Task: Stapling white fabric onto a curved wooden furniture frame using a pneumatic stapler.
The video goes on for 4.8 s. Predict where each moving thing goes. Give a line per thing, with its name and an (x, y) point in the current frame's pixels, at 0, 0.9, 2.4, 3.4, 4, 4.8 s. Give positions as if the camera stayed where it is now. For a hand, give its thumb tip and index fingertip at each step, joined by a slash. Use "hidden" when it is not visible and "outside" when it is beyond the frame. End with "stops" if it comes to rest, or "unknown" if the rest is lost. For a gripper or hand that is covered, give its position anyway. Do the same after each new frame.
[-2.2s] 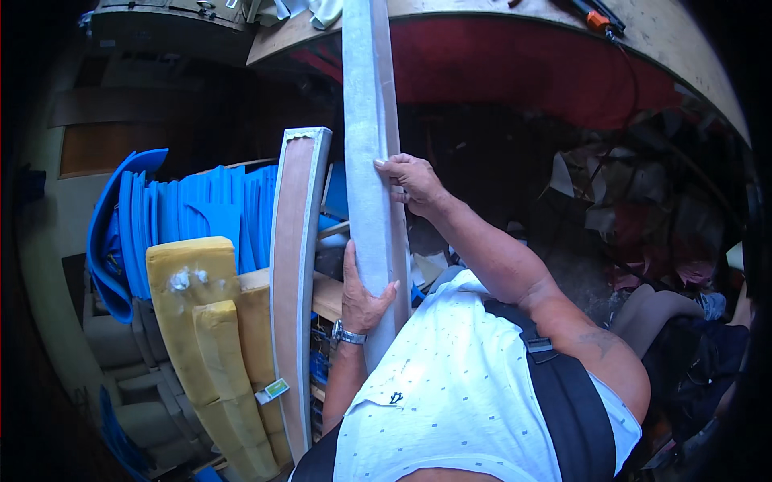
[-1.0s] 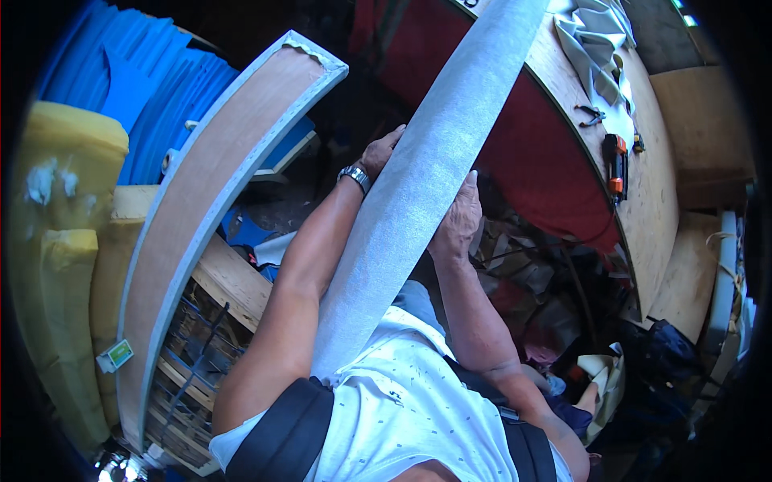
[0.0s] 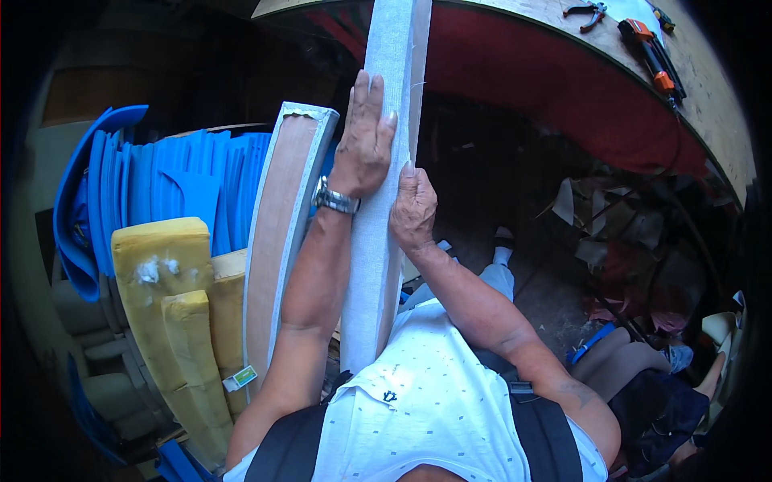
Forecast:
long wooden panel wrapped in white fabric: (384, 181) (392, 193) (437, 130) (432, 219) (404, 273) (418, 119)
orange pneumatic stapler: (651, 58) (651, 58) (643, 39) (438, 175) (429, 216) (630, 54)
left hand: (387, 120)/(375, 78) (387, 41)/(388, 21) (425, 178)/(402, 112) (417, 215)/(404, 162) (392, 246)/(382, 196) (402, 194)/(384, 142)
right hand: (410, 169)/(394, 184) (418, 152)/(405, 170) (657, 77)/(672, 72) (487, 210)/(481, 193) (457, 266)/(459, 250) (653, 61)/(650, 41)

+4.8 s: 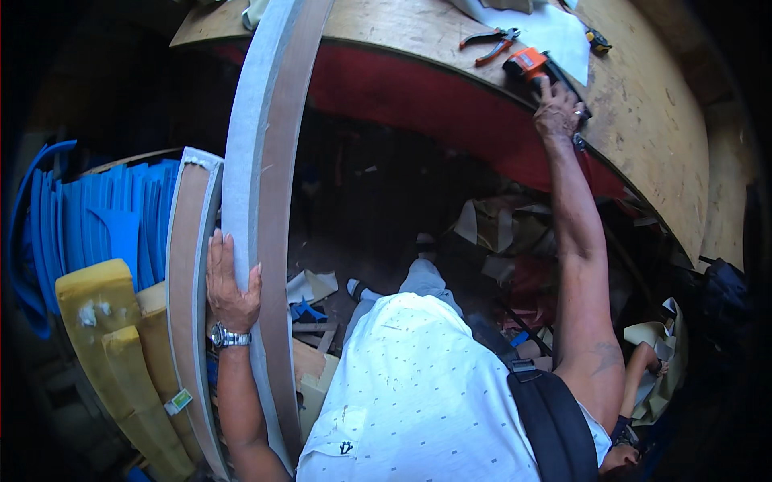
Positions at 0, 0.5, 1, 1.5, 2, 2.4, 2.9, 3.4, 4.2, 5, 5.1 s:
long wooden panel wrapped in white fabric: (259, 205) (248, 315) (213, 349) (192, 343) (206, 335) (190, 298) (186, 311) (194, 302) (217, 327) (288, 247) (283, 231)
orange pneumatic stapler: (539, 76) (556, 72) (556, 72) (556, 72) (556, 72) (556, 72) (556, 72) (556, 72) (556, 72) (537, 57) (539, 59)
left hand: (251, 269)/(229, 235) (247, 292)/(221, 272) (168, 329)/(186, 306) (176, 338)/(197, 325) (197, 329)/(219, 330) (175, 248)/(196, 244) (175, 298)/(164, 269) (172, 194)/(173, 165) (214, 336)/(199, 310) (281, 258)/(256, 228) (275, 246)/(253, 214)
right hand: (544, 97)/(545, 75) (257, 273)/(253, 269) (211, 332)/(215, 330) (187, 346)/(199, 332) (188, 329)/(198, 317) (180, 312)/(183, 303) (193, 296)/(196, 297) (196, 307)/(202, 303) (220, 318)/(226, 315) (535, 83)/(548, 71) (538, 80)/(550, 70)

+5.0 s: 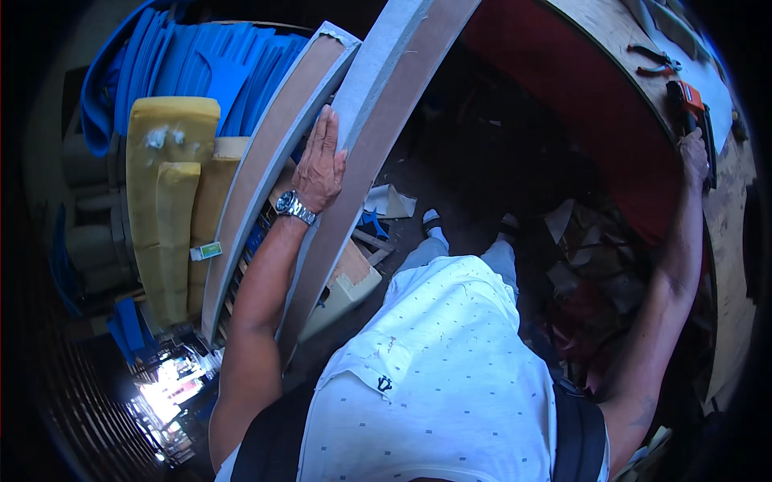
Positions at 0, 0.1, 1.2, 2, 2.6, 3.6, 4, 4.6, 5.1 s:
long wooden panel wrapped in white fabric: (356, 145) (358, 128) (330, 146) (296, 185) (305, 188) (289, 198) (291, 202) (291, 201) (300, 184)
orange pneumatic stapler: (691, 114) (693, 117) (389, 147) (355, 178) (347, 192) (322, 211) (311, 218) (292, 245) (436, 212)
left hand: (343, 152)/(331, 113) (344, 138)/(334, 98) (327, 145)/(311, 105) (269, 144)/(278, 120) (298, 141)/(315, 129) (288, 197)/(266, 169) (293, 199)/(268, 170) (295, 202)/(268, 172) (284, 213)/(263, 191)
right hand: (680, 133)/(696, 130) (684, 133)/(699, 130) (376, 176)/(386, 160) (349, 211)/(357, 195) (340, 222)/(347, 200) (339, 227)/(347, 218) (335, 233)/(345, 220) (334, 251)/(332, 237) (471, 213)/(511, 175)

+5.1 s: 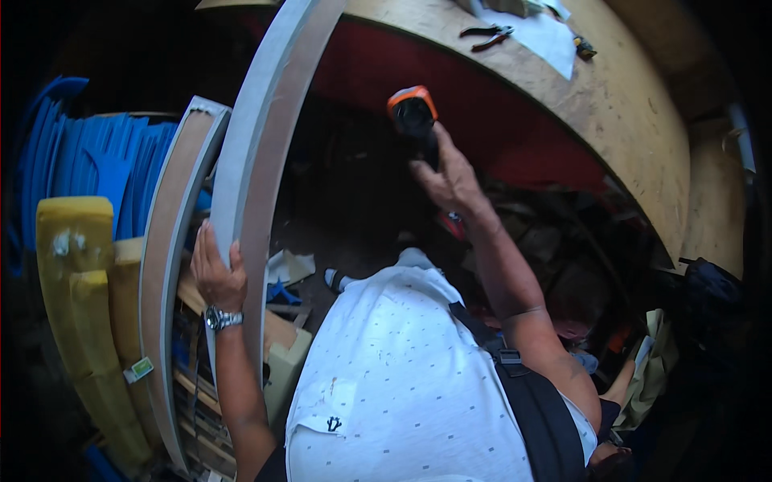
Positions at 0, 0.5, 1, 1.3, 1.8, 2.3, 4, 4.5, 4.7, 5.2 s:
long wooden panel wrapped in white fabric: (245, 205) (229, 220) (234, 224) (237, 220) (230, 300) (250, 289) (236, 277) (269, 194) (279, 175) (302, 148)
orange pneumatic stapler: (416, 123) (555, 62) (549, 76) (570, 98) (570, 98) (570, 98) (570, 98) (570, 98) (576, 70) (571, 58)
left hand: (235, 243)/(209, 223) (231, 243)/(187, 203) (236, 244)/(194, 205) (238, 250)/(194, 213) (254, 355)/(209, 335) (234, 346)/(228, 307) (231, 239)/(217, 203) (265, 240)/(236, 202) (268, 213)/(250, 171) (293, 181)/(288, 144)
right hand: (414, 159)/(430, 123) (564, 82)/(560, 60) (549, 88)/(555, 75) (331, 191)/(325, 186) (251, 236)/(250, 236) (284, 243)/(279, 251) (248, 263)/(249, 266) (514, 81)/(521, 74) (567, 82)/(578, 72) (574, 85)/(577, 90)

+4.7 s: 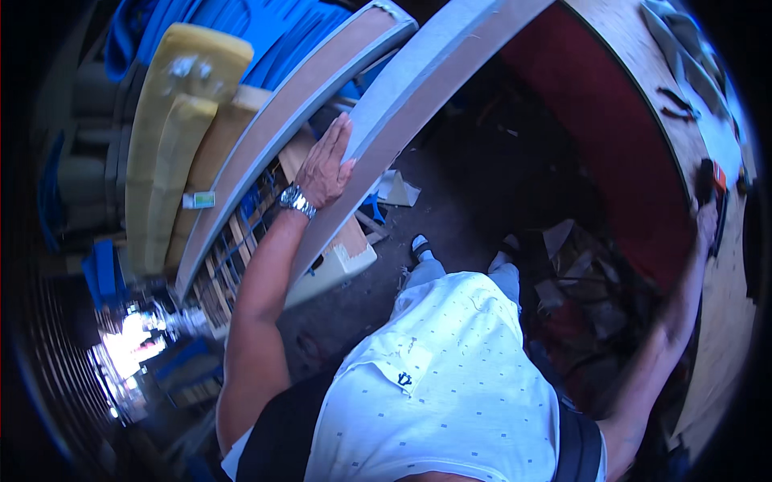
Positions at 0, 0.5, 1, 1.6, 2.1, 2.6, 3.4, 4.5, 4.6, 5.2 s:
long wooden panel wrapped in white fabric: (374, 133) (408, 118) (369, 141) (343, 150) (344, 158) (359, 143) (361, 115) (271, 244) stops
orange pneumatic stapler: (713, 193) (716, 178) (484, 193) (378, 187) (398, 195) (675, 229) (719, 225) stops
pliers with orange and black handles: (678, 105) (678, 105) (678, 105) (678, 105) (678, 105) (678, 105) (672, 89) (258, 273) (257, 273) (258, 261)
left hand: (350, 159)/(348, 119) (387, 142)/(395, 109) (351, 163)/(346, 129) (334, 173)/(327, 138) (341, 183)/(322, 143) (323, 178)/(311, 153) (278, 153)/(275, 151) (244, 239)/(248, 238) (243, 241)/(247, 240) (243, 235)/(247, 233)
right hand: (700, 198)/(714, 196) (703, 207)/(703, 213) (475, 230)/(478, 220) (383, 221)/(387, 203) (392, 233)/(402, 210) (651, 251)/(678, 232) (646, 77)/(646, 63) (288, 254)/(300, 239) (286, 255)/(298, 239) (283, 244)/(288, 229)

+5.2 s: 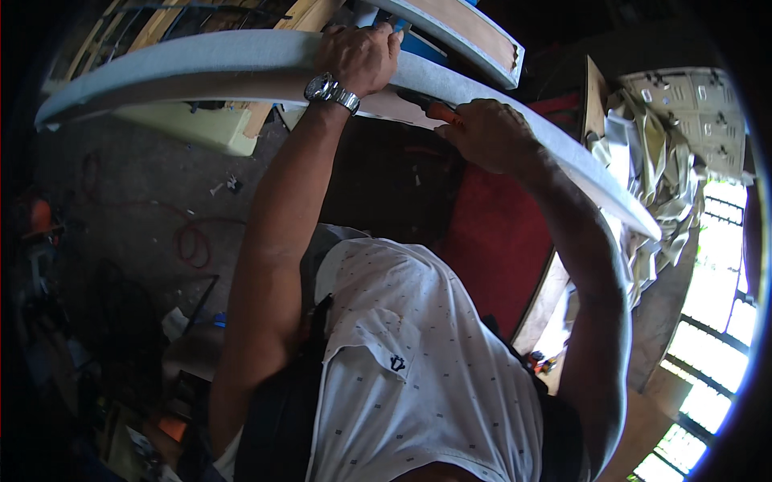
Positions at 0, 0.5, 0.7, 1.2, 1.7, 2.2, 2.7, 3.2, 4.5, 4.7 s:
long wooden panel wrapped in white fabric: (404, 87) (529, 134) (546, 143) (549, 154) (479, 130) (484, 134) (454, 77) (464, 95) (493, 88) (498, 76)
pliers with orange and black handles: (437, 110) (581, 249) (581, 282) (578, 332) stops
left hand: (400, 34)/(388, 35) (521, 83)/(501, 78) (538, 94)/(517, 87) (536, 138)/(541, 107) (282, 119)/(343, 53) (256, 118)/(320, 50) (233, 54)/(314, 11) (463, 71)/(467, 93) (434, 83)/(491, 88) (436, 68)/(490, 73)
right hand: (447, 131)/(464, 129) (575, 256)/(578, 252) (587, 296)/(587, 296) (549, 213)/(537, 199) (521, 173)/(503, 159) (482, 158)/(457, 156) (500, 138)/(478, 130) (507, 137)/(487, 121) (522, 127)/(506, 115) (528, 117)/(513, 108)

